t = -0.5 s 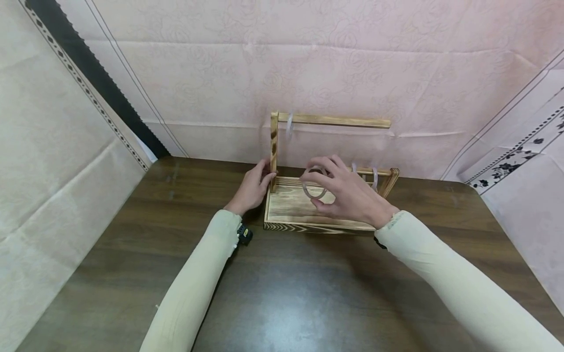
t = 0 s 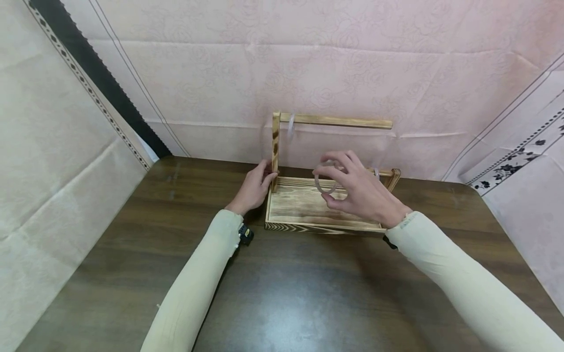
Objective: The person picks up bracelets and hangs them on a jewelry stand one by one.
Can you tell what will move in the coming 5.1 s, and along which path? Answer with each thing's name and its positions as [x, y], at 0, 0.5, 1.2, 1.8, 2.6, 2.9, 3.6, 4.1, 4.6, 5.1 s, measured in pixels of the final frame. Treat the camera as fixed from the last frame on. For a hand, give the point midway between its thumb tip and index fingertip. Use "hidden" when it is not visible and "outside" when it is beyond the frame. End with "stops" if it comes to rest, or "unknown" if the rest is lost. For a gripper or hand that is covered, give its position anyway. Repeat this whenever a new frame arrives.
translucent pale pink bangle: [327, 177] [341, 170] [360, 163] [370, 162] [381, 155] [387, 149] [385, 139] [378, 134] [368, 133] [361, 133]
right hand: [318, 184] [331, 175] [348, 164] [360, 159] [372, 151] [379, 147] [377, 139] [372, 135] [363, 133] [355, 134]

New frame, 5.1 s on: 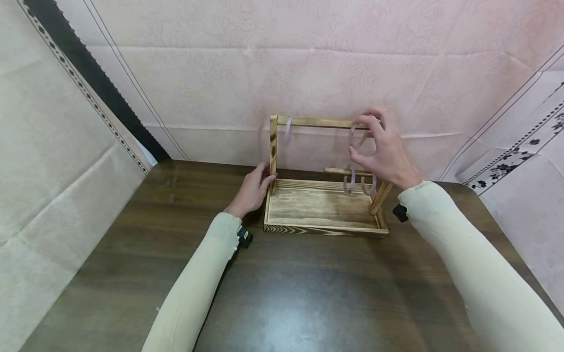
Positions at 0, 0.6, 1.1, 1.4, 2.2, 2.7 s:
translucent pale pink bangle: [358, 135] [347, 136] [342, 136] [338, 136] [332, 136] [331, 137]
right hand: [352, 136] [340, 136] [334, 136] [331, 136] [325, 137] [326, 136]

